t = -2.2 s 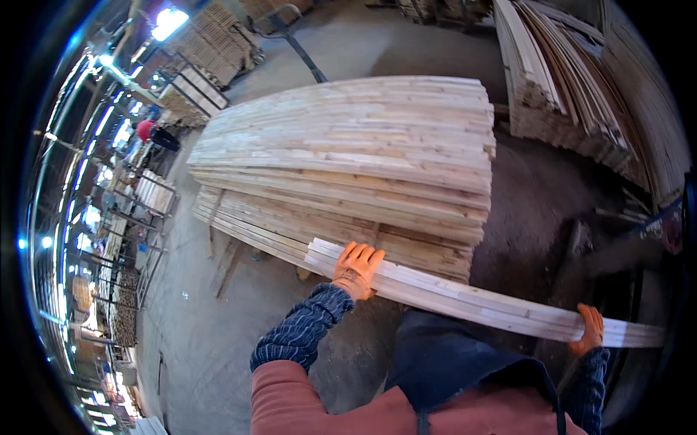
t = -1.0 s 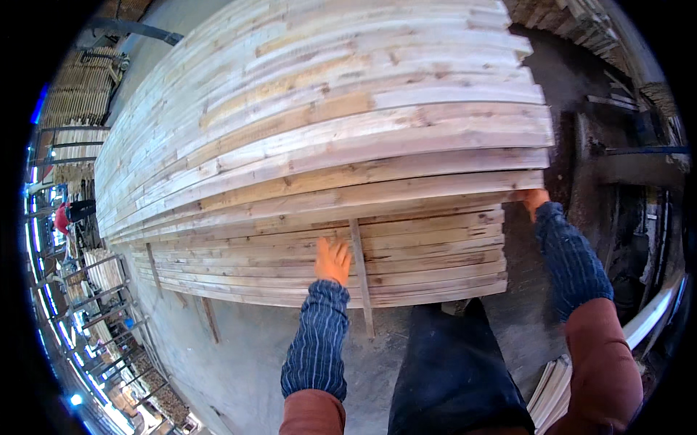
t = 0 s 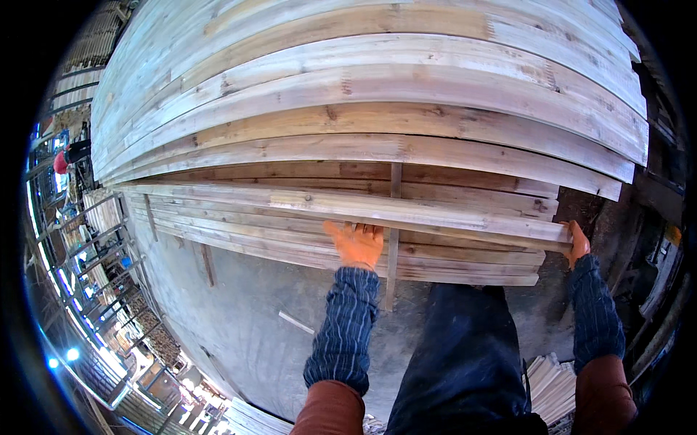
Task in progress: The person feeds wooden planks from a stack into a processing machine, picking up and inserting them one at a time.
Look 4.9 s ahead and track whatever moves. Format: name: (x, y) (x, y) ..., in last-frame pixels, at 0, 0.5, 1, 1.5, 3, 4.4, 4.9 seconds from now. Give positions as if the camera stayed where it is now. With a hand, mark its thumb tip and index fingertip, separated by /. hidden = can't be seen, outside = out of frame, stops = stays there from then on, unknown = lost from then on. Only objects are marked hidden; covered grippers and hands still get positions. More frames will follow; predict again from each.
bundle of pale wooden planks: (321, 208) (305, 205) (276, 250) (216, 274) (643, 366) (601, 356) (653, 363)
left hand: (325, 220)/(352, 213) (337, 198)/(354, 197) (373, 260)/(388, 249) (467, 376)/(478, 346) (573, 390)/(613, 366) (528, 394)/(561, 374) (476, 394)/(473, 362)
right hand: (574, 219)/(562, 222) (573, 231)/(565, 221) (495, 274)/(492, 251) (481, 353)/(479, 291) (615, 356)/(637, 336) (616, 376)/(630, 348) (605, 284)/(610, 243)

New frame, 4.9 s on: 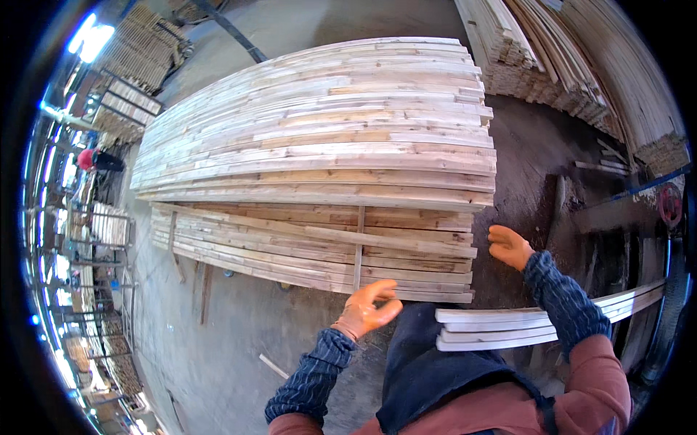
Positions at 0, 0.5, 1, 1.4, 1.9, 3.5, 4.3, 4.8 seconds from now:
bundle of pale wooden planks: (305, 195) (323, 191) (325, 193) (316, 195) (282, 204) (277, 242) (449, 294) (618, 334)
left hand: (397, 305)/(392, 284) (320, 189)/(324, 200) (320, 197)/(325, 201) (322, 196)/(328, 200) (292, 207)/(303, 211) (395, 304)/(395, 294) (330, 287)/(337, 265) (412, 303)/(427, 284)
right hand: (491, 248)/(491, 228) (489, 204)/(501, 194) (491, 205)/(501, 206) (492, 224)/(500, 214) (461, 249)/(446, 224) (345, 285)/(345, 268) (528, 340)/(522, 303) (578, 331)/(599, 300)

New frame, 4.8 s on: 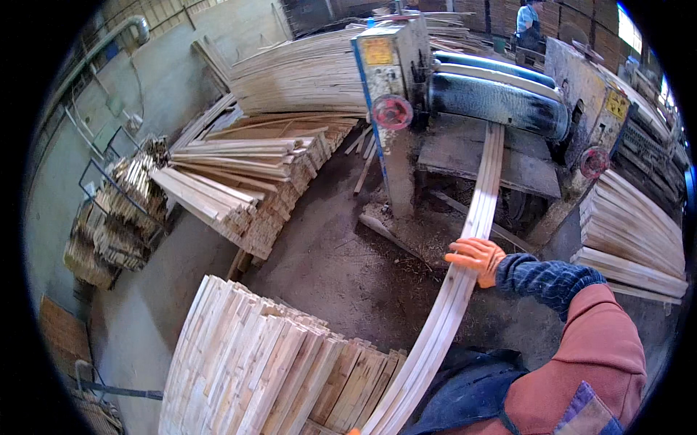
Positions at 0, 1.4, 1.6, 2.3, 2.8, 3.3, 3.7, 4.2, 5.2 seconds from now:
bundle of pale wooden planks: (450, 304) (460, 250) (459, 239) (469, 221) (467, 197) (479, 157) (479, 157) (479, 157) hidden
left hand: outside/(356, 431) (418, 375)/(391, 356) (419, 374)/(392, 355) (419, 380)/(394, 367) (415, 383)/(392, 372) (406, 384)/(389, 370) (390, 392)/(379, 380) (539, 342)/(534, 326) (630, 314)/(627, 306)
right hand: (478, 279)/(447, 260) (451, 301)/(425, 294) (457, 269)/(436, 261) (427, 365)/(387, 369) (411, 344)/(381, 343) (473, 285)/(481, 256) (517, 414)/(520, 416) (584, 401)/(585, 400) (609, 411)/(603, 417)

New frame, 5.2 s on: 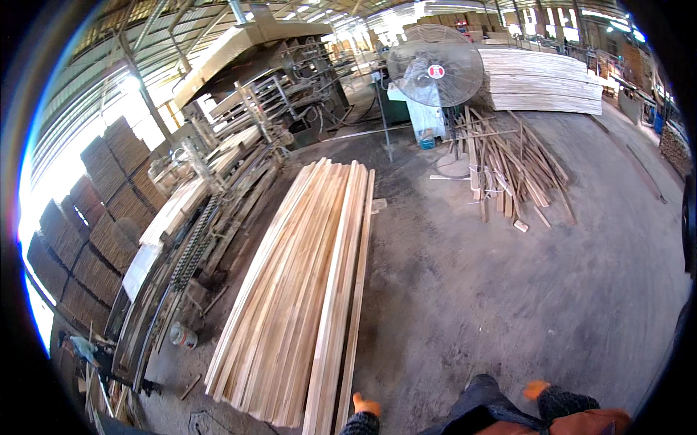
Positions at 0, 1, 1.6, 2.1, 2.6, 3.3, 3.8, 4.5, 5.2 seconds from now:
left hand: (381, 398)/(371, 395) (380, 248)/(383, 259) (388, 203)/(387, 211) (361, 176)/(360, 180) (360, 151)/(360, 153) (330, 131)/(330, 131) (346, 122)/(346, 124) (341, 106)/(342, 108) (349, 99)/(349, 101)
right hand: (520, 394)/(526, 387) (480, 236)/(484, 237) (440, 159)/(444, 159) (416, 160)/(421, 161) (387, 131)/(390, 133) (381, 129)/(383, 130) (366, 108)/(369, 109) (371, 101)/(372, 102) (373, 91)/(375, 93)

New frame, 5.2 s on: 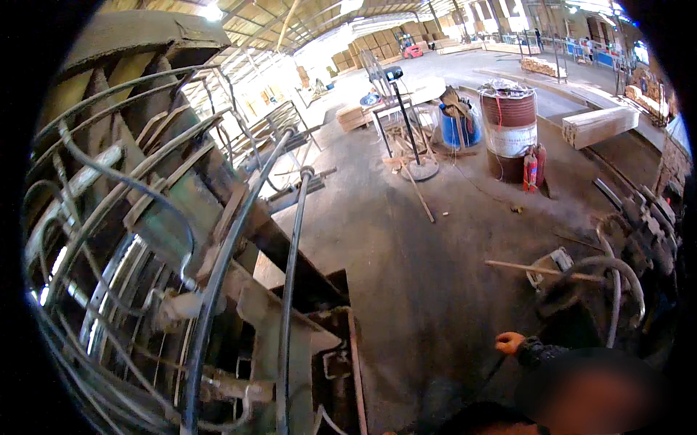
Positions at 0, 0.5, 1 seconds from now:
left hand: (384, 406)/(384, 406) (369, 335)/(371, 339) (370, 266)/(377, 272)
right hand: (494, 349)/(495, 344) (478, 297)/(480, 302) (477, 261)/(480, 267)

